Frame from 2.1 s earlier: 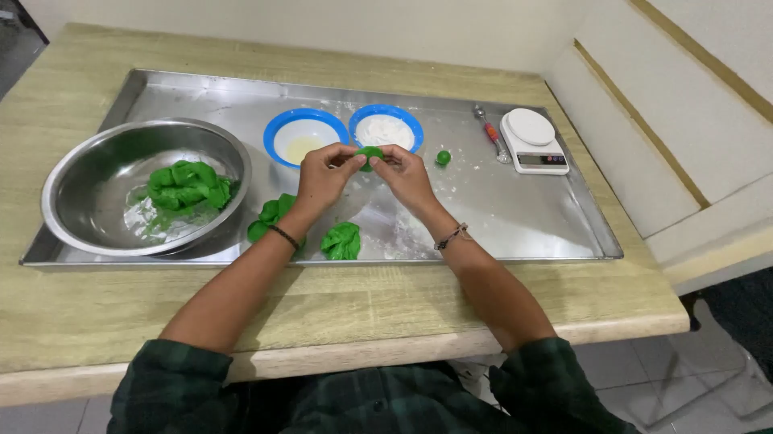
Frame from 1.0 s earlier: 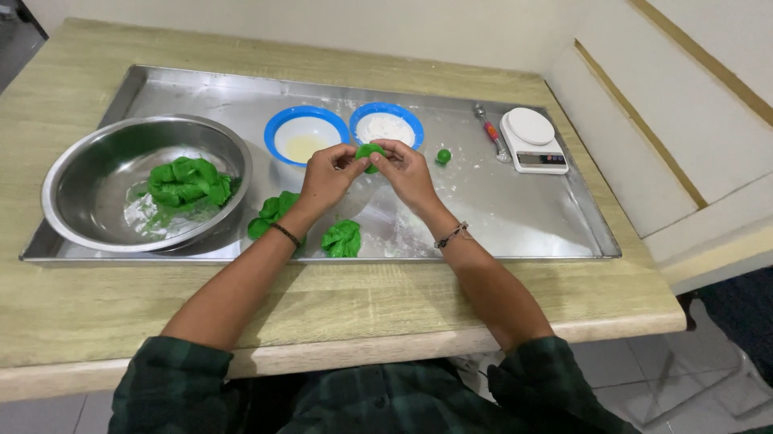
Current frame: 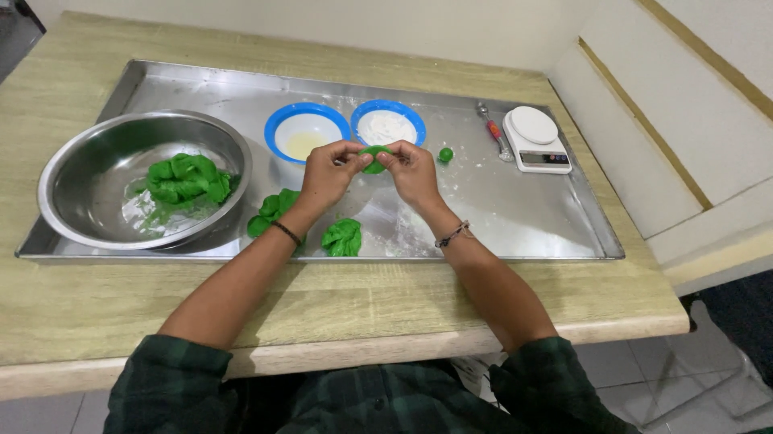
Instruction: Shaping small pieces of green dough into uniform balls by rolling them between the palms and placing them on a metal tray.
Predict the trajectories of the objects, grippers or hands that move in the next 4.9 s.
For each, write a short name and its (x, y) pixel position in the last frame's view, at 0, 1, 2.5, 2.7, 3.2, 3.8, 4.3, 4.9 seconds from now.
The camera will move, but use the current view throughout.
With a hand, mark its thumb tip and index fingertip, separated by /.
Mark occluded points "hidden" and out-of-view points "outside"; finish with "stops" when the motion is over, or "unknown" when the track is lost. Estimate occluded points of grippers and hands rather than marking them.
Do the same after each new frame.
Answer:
small piece of green dough: (376, 158) (372, 162) (373, 162) (373, 164) (368, 157) (360, 158) (389, 146) (419, 149)
left hand: (368, 155)/(368, 149) (379, 162)/(374, 157) (371, 159)/(366, 154) (369, 159)/(367, 158) (362, 154)/(361, 150) (354, 155)/(353, 148) (362, 136)/(365, 122) (346, 131)/(357, 133)
right hand: (376, 152)/(376, 151) (374, 148)/(374, 135) (371, 156)/(371, 151) (372, 158)/(375, 159) (372, 151)/(369, 144) (356, 188)/(367, 128) (372, 155)/(381, 122) (418, 132)/(420, 160)

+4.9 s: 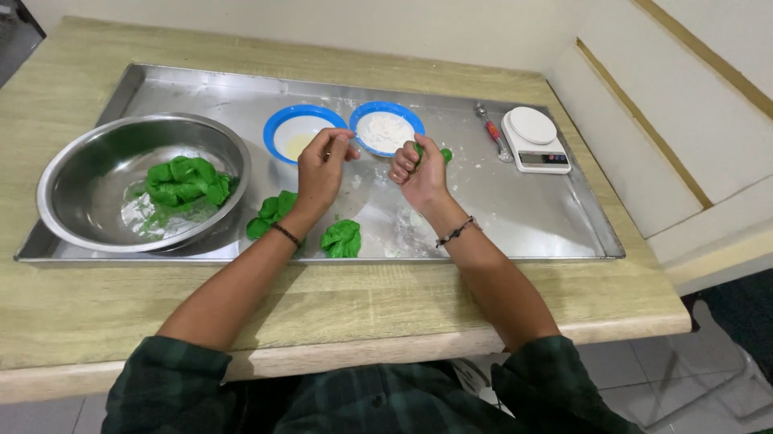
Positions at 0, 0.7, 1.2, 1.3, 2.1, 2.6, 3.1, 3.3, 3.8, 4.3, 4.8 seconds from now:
small piece of green dough: (417, 151) (390, 158) (377, 162) (372, 159) (361, 152) (354, 147) (341, 150) (334, 148) (333, 140) (333, 133) (376, 112)
left hand: (344, 133)/(355, 135) (372, 163)/(381, 140) (376, 170)/(381, 156) (373, 163)/(371, 148) (352, 142)/(368, 133) (361, 152)/(360, 128) (349, 150)/(359, 147) (341, 147)/(353, 144) (342, 137)/(350, 136) (336, 129)/(344, 117) (330, 105)/(344, 88)
right hand: (416, 134)/(419, 161) (410, 131)/(374, 136) (408, 129)/(376, 135) (408, 129)/(377, 134) (406, 135)/(379, 136) (402, 143)/(377, 149) (373, 169)/(363, 160) (364, 184)/(352, 174) (368, 182)/(358, 159) (384, 141)/(367, 142) (377, 92)/(366, 84)

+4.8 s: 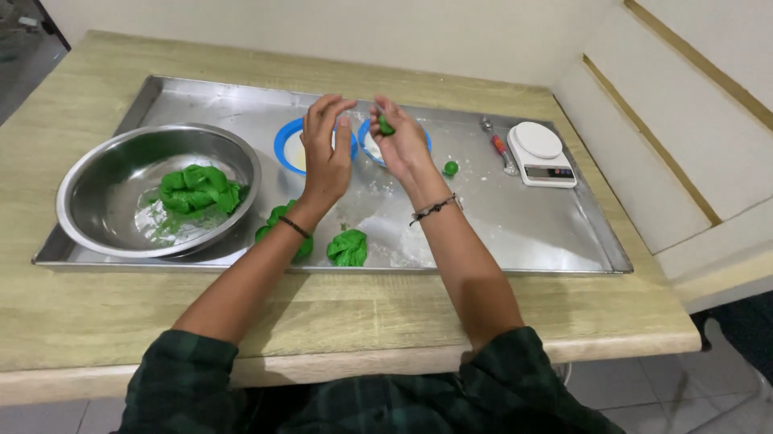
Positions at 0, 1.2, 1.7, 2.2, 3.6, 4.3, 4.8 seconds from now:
small piece of green dough: (385, 124) (386, 126) (380, 123) (350, 111) (346, 115) (359, 117) (365, 119)
left hand: (342, 118)/(356, 102) (378, 111)/(383, 104) (386, 125)/(387, 114) (350, 104)/(362, 108) (350, 107)/(348, 112) (358, 110)/(362, 107) (363, 104)/(370, 110)
right hand: (387, 106)/(377, 98) (390, 116)/(401, 96) (424, 93)/(393, 101) (407, 97)/(397, 94) (366, 119)/(372, 102) (363, 122)/(377, 98) (358, 128)/(373, 94)

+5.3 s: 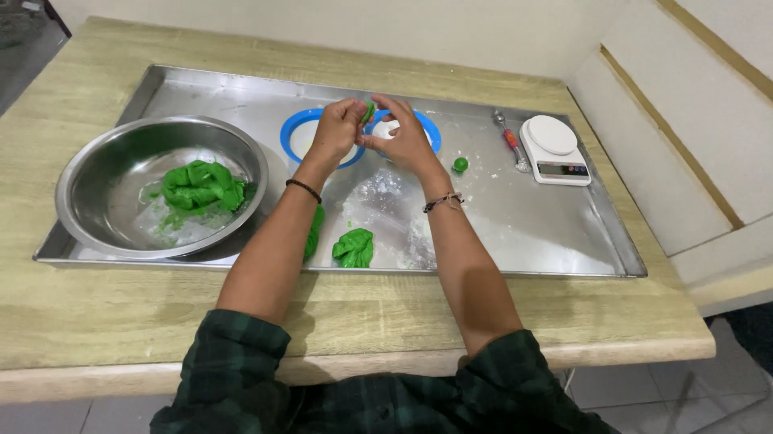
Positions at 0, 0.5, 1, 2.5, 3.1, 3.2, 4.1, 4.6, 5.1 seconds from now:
small piece of green dough: (368, 112) (365, 109) (378, 115) (391, 112) (373, 110) (371, 114) (374, 111) (390, 102) (393, 104)
left hand: (364, 98)/(371, 121) (367, 113)/(365, 92) (374, 112)/(372, 120) (353, 133)/(382, 111) (380, 119)/(370, 107) (375, 118)/(366, 111) (369, 105)/(373, 112) (377, 127)/(383, 95) (354, 133)/(383, 99)
right hand: (355, 144)/(372, 97) (372, 112)/(376, 100) (377, 116)/(379, 112) (400, 106)/(391, 113) (387, 113)/(380, 110) (385, 116)/(379, 114) (382, 106)/(374, 107) (390, 106)/(399, 91) (380, 104)/(388, 94)

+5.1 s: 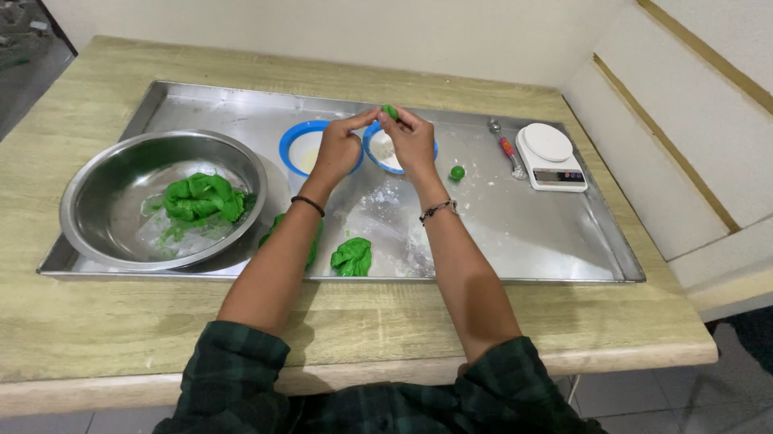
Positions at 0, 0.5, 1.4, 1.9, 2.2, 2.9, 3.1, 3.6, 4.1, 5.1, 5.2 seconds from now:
small piece of green dough: (391, 113) (388, 121) (356, 114) (339, 114) (338, 112) (337, 111) (344, 116) (341, 117) stops
left hand: (354, 142)/(382, 109) (384, 124)/(379, 118) (366, 116)/(369, 111) (345, 106)/(351, 119) (333, 97)/(351, 112) (339, 105)/(351, 116) (338, 98)/(360, 113) (344, 108)/(357, 120) (320, 92)/(347, 115) (351, 109)/(360, 114) (355, 105)/(355, 115)
right hand: (379, 114)/(387, 104) (390, 121)/(381, 119) (381, 150)/(372, 92) (382, 145)/(370, 97) (379, 146)/(365, 101) (381, 144)/(366, 102) (381, 144)/(364, 104) stops

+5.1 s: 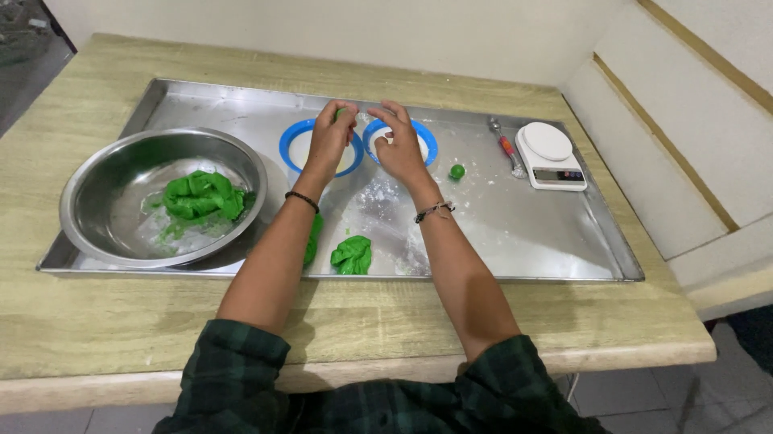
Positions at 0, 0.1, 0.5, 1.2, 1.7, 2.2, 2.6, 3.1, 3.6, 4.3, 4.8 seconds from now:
small piece of green dough: (341, 115) (337, 116) (350, 122) (371, 131) (393, 128) hidden hidden hidden hidden hidden hidden
left hand: (351, 109)/(361, 114) (355, 105)/(356, 114) (334, 107)/(345, 103) (382, 136)/(385, 121) (397, 130)/(402, 128) (388, 119)/(382, 79) (415, 115)/(400, 62) (454, 143)/(454, 76) (437, 129)/(431, 57) (436, 124)/(427, 61) (400, 104)/(393, 48)
right hand: (384, 142)/(366, 110) (383, 141)/(366, 109) (383, 140)/(366, 108) (394, 114)/(382, 108) (394, 107)/(371, 101) (383, 117)/(381, 96) (395, 98)/(373, 87) (419, 103)/(383, 90) (414, 98)/(361, 84) (438, 93)/(390, 73) (446, 95)/(403, 68)

